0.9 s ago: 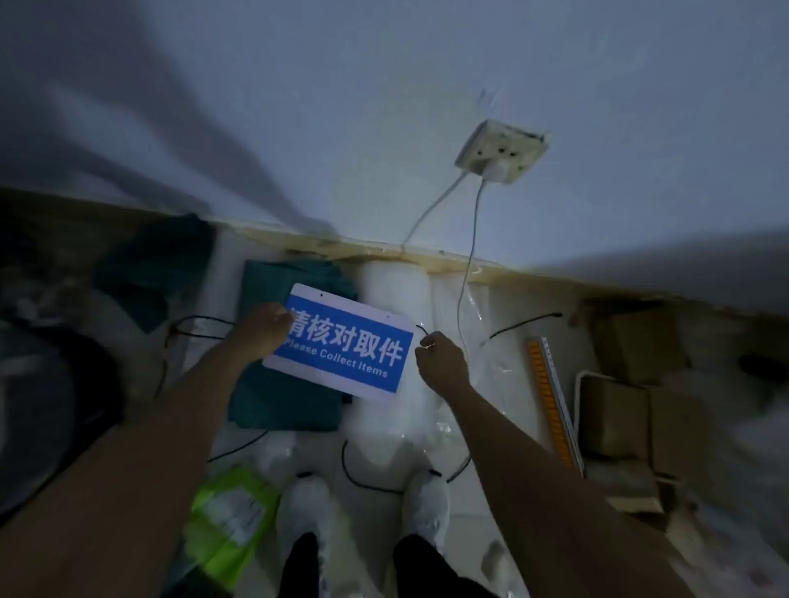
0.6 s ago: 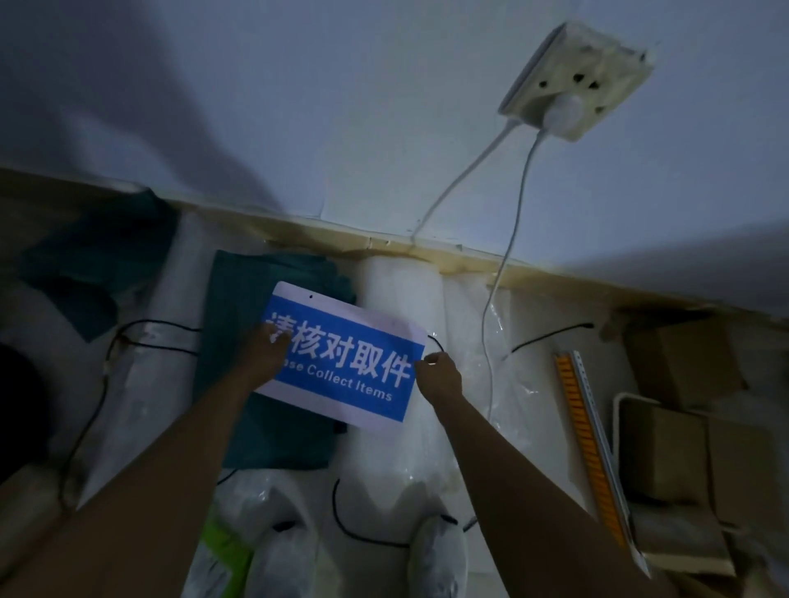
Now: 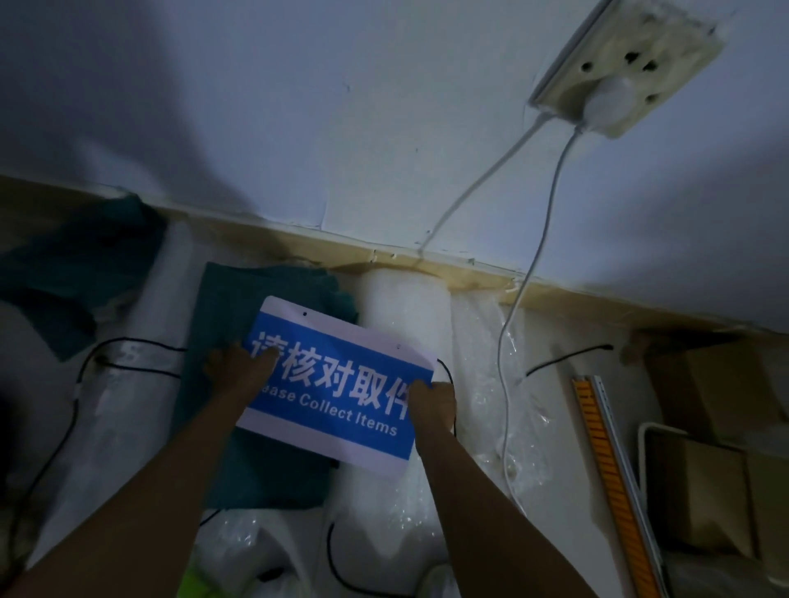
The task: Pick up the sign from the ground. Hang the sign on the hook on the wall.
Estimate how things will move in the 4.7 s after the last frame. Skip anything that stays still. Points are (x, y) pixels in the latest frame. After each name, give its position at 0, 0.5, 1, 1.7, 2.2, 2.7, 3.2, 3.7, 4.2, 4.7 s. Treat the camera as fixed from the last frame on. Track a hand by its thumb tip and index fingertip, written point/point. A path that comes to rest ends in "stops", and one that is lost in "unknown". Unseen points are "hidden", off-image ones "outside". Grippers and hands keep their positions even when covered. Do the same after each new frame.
blue and white sign: (335, 383) (355, 344) hidden hidden hidden hidden hidden hidden hidden hidden
left hand: (280, 344)/(247, 347) (212, 278)/(189, 287) unknown
right hand: (409, 383)/(414, 390) (499, 346)/(492, 364) unknown

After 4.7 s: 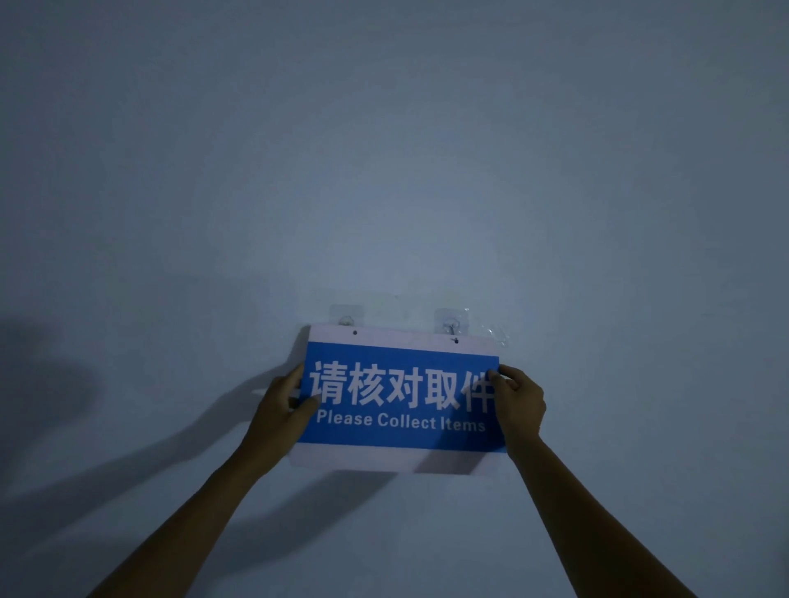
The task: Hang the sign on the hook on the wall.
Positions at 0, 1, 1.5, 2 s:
left hand: (319, 393)/(310, 363) (322, 436)/(324, 393) (334, 395)/(322, 374) (323, 395)/(311, 363)
right hand: (496, 369)/(497, 367) (492, 413)/(495, 394) (481, 377)/(478, 367) (479, 377)/(482, 365)

